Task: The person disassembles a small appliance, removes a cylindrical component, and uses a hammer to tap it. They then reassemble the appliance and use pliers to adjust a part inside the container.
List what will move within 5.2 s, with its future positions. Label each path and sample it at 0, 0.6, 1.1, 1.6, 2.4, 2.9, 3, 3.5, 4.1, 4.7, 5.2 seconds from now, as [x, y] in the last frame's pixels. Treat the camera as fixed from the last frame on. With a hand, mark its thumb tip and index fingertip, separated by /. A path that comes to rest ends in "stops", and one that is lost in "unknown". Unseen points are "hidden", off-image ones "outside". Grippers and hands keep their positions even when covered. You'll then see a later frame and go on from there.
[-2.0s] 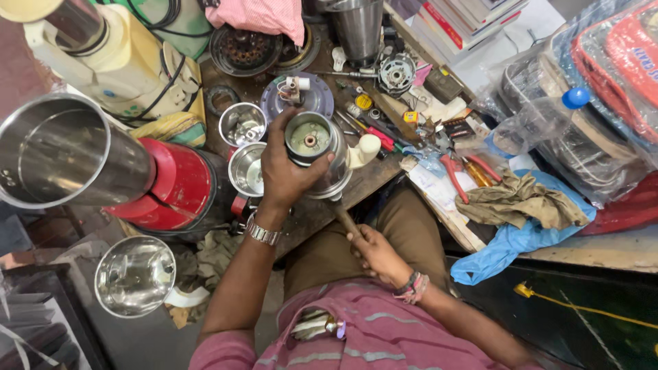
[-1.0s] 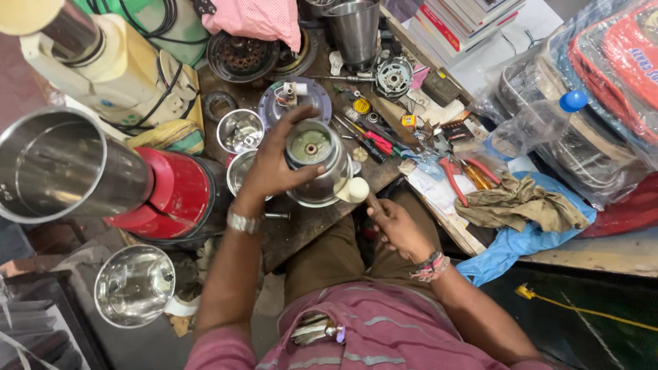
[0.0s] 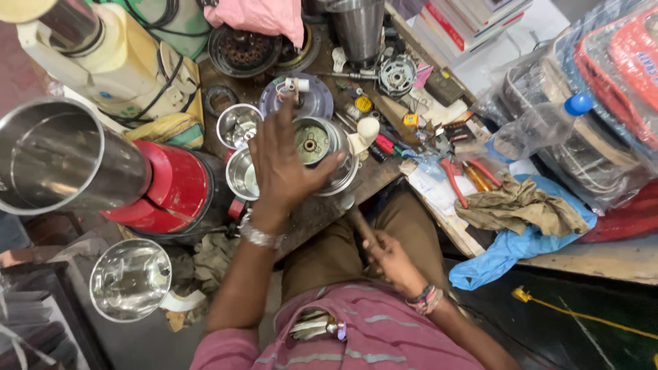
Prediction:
steel mixer jar with cream handle: [321, 157] [320, 156] [300, 144] [257, 143] [217, 189] [317, 213] [325, 207] hidden hidden hidden hidden
hammer with wooden handle: [360, 222] [340, 224] [337, 230] [301, 214] [287, 230] stops
dark flanged metal cylinder: hidden hidden hidden [322, 178] [318, 132] [318, 123] stops
long flat rusty blade: [393, 116] [393, 116] [393, 116] [393, 116] [393, 116] [393, 116] [393, 116] [393, 116] [393, 116] [445, 106] [437, 92]
left hand: [338, 159]/[288, 97] [337, 166]/[291, 87] [284, 141]/[215, 91] [222, 115]/[245, 106] [194, 160]/[219, 148] [282, 189]/[299, 186] [286, 186]/[302, 184] unknown
right hand: [366, 244]/[364, 235] [347, 242]/[345, 236] [349, 251]/[349, 231] [323, 225]/[333, 204] [312, 159]/[318, 144] [362, 174]/[366, 159] [375, 185]/[378, 172] [391, 178]/[392, 166] [408, 155]/[425, 147] [480, 121]/[483, 117] [462, 132]/[470, 123]

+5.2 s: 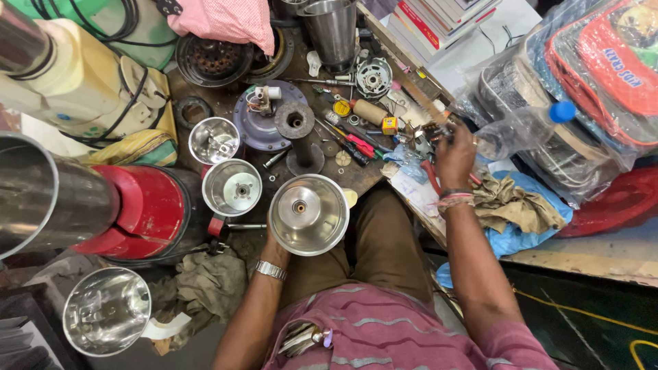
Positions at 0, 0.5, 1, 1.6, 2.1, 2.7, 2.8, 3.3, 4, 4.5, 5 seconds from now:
steel mixer jar with cream handle: hidden hidden [317, 228] [307, 219] [308, 204] [333, 208] [334, 209] [328, 206] [335, 213] [333, 222] [331, 229]
T-handle socket wrench: [329, 81] [329, 81] [314, 84] [342, 131] [408, 218] [361, 256] [364, 255] [344, 243] [363, 245] [370, 249] [373, 246]
long flat rusty blade: [416, 96] [402, 110] stops
right hand: [444, 136]/[451, 127] [347, 110]/[338, 98] [332, 86]/[335, 88] [342, 117]/[340, 112] [413, 261]/[420, 214] [383, 259]/[386, 248] [386, 260]/[388, 246] [374, 256]/[356, 235] [378, 249]/[377, 227] [376, 251]/[374, 232] [385, 254]/[383, 237]

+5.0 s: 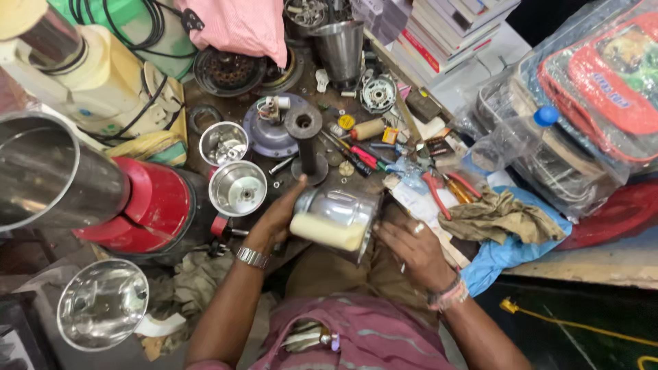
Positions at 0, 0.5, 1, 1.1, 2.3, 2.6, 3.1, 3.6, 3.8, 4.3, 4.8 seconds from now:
steel mixer jar with cream handle: [337, 220] [344, 217] [339, 208] [334, 213] [324, 218] stops
T-handle socket wrench: [378, 228] [383, 229] [387, 230] [374, 228] [371, 242] [370, 245] [367, 244] [366, 239] hidden hidden hidden
left hand: [308, 175]/[326, 190] [291, 174]/[318, 183] [290, 176]/[314, 173] [290, 172]/[310, 177] [298, 177]/[309, 185] [299, 184]/[315, 186] [293, 179]/[307, 179] [303, 181]/[312, 181] [305, 177]/[310, 180] [303, 176]/[311, 181] [303, 172]/[311, 178]
right hand: [388, 243]/[387, 227] [389, 249]/[383, 234] [378, 238]/[374, 223] [375, 242]/[371, 227] [368, 237]/[361, 225] [364, 258]/[355, 242] [360, 255]/[352, 236] [358, 249]/[353, 234] [359, 243]/[353, 230] [360, 243]/[357, 234] [361, 238]/[358, 234]

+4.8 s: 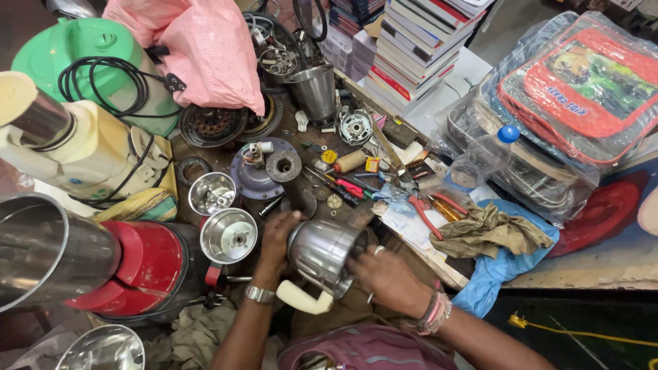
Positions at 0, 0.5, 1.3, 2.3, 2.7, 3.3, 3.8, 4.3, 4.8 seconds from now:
steel mixer jar with cream handle: [325, 256] [322, 251] [327, 249] [324, 236] [328, 230] [326, 237] stops
T-handle socket wrench: hidden [361, 281] hidden [346, 263] [298, 243] [345, 254] [344, 260] [341, 258] [357, 257]
left hand: [296, 213]/[304, 216] [294, 213]/[303, 215] [297, 219]/[304, 215] [287, 203]/[295, 202] [286, 201]/[296, 199] [291, 204]/[295, 201] [284, 208]/[285, 203] [283, 206]/[283, 200] [286, 208]/[285, 197]
right hand: [360, 271]/[357, 267] [358, 270]/[355, 268] [361, 258]/[358, 264] [356, 234]/[343, 229] [356, 255]/[346, 212] [352, 252]/[341, 241] [359, 249]/[351, 234] [375, 254]/[370, 231] [362, 266]/[353, 245]

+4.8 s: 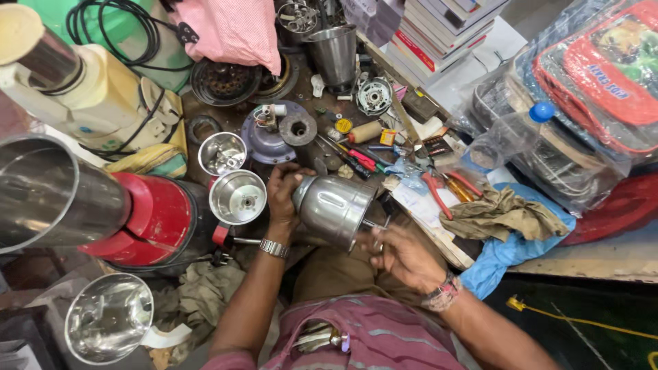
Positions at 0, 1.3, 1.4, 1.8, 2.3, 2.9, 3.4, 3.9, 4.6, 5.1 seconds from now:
steel mixer jar with cream handle: [334, 209] [328, 216] [320, 216] [303, 231] [311, 221] [314, 215] [322, 216] [341, 201] [340, 203] [340, 207]
T-handle socket wrench: [373, 225] [431, 209] [426, 197] [354, 153] [337, 142] stops
small metal tool: hidden hidden hidden hidden hidden [417, 146] [411, 150] [350, 197] [329, 200] [326, 201]
left hand: [298, 176]/[297, 164] [287, 192]/[298, 191] [285, 197]/[300, 194] [292, 206]/[309, 203] [293, 206]/[309, 202] [284, 204]/[301, 196] [283, 203]/[300, 195] [303, 184]/[318, 180] [302, 176]/[313, 174] [303, 176]/[316, 176]
right hand: [371, 238]/[363, 217] [486, 240]/[471, 230] [468, 230]/[460, 218] [370, 184]/[362, 169] [421, 148]/[425, 144] [410, 153]/[415, 147] [402, 153]/[409, 146] [353, 209]/[356, 196] [340, 210]/[338, 204] [343, 211]/[341, 207]

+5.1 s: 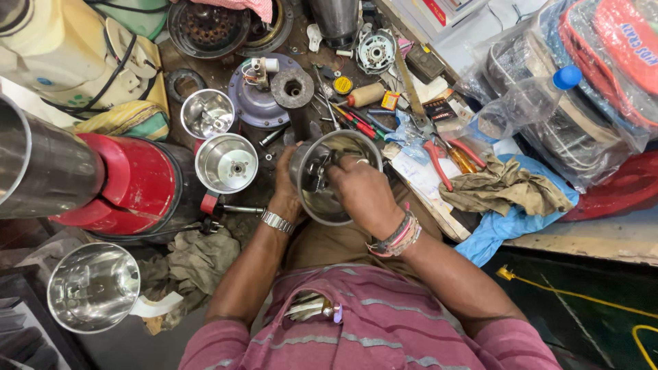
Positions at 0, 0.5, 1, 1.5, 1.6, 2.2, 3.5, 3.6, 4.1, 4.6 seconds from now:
steel mixer jar with cream handle: [333, 177] [330, 176] [339, 181] [342, 195] [348, 198] [344, 196] [299, 195] [300, 194] [319, 192] [339, 176]
T-handle socket wrench: [327, 101] [327, 101] [327, 101] [327, 101] [327, 101] [327, 101] [327, 101] [339, 102] [449, 177] [366, 234]
left hand: [294, 142]/[308, 142] [303, 143]/[320, 143] [299, 148]/[311, 146] [306, 161]/[308, 152] [310, 163]/[311, 152] [309, 162]/[306, 154] [288, 164]/[303, 164] [286, 164]/[301, 164] [278, 165]/[294, 164] [296, 141]/[308, 140]
right hand: [338, 183]/[335, 177] [348, 185]/[343, 165] [361, 209]/[369, 177] [334, 201]/[334, 180] [331, 203]/[330, 181] [330, 204]/[329, 183] [342, 155]/[343, 149] [349, 149]/[348, 139] [451, 195]/[459, 177] [392, 233]/[388, 209]

